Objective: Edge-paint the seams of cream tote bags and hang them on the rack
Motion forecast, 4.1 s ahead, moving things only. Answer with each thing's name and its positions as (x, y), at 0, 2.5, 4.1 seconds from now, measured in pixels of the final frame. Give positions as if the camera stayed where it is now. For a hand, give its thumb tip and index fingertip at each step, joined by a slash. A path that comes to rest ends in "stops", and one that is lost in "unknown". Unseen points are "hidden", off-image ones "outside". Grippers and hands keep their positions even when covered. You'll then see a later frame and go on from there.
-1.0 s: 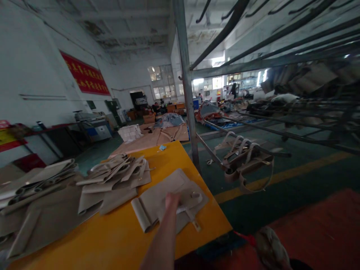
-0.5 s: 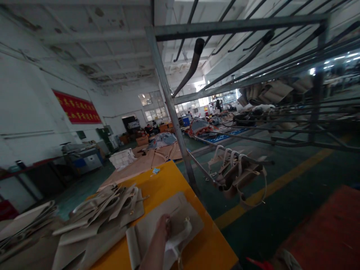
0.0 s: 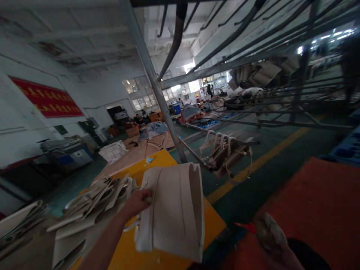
cream tote bag: (172, 211) hidden (192, 227)
cloth-wrapped squeeze bottle with red nozzle: (265, 231) (228, 188) hidden
right hand: (272, 237)/(271, 225) (227, 185)/(232, 180) unknown

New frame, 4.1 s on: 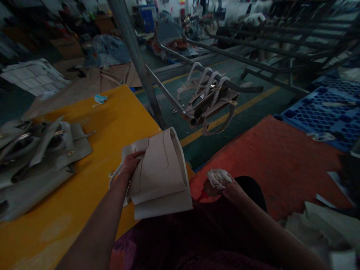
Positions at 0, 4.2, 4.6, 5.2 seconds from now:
cream tote bag: (159, 174) hidden (149, 168) (143, 167)
cloth-wrapped squeeze bottle with red nozzle: hidden (214, 155) (215, 162) (217, 167)

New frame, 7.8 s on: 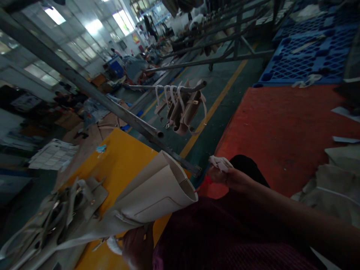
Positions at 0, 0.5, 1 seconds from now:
cream tote bag: (151, 197) (158, 212) (170, 232)
cloth-wrapped squeeze bottle with red nozzle: hidden (212, 190) (204, 194)
left hand: (149, 221)/(148, 230) (138, 250)/(139, 247) (143, 212)/(147, 208)

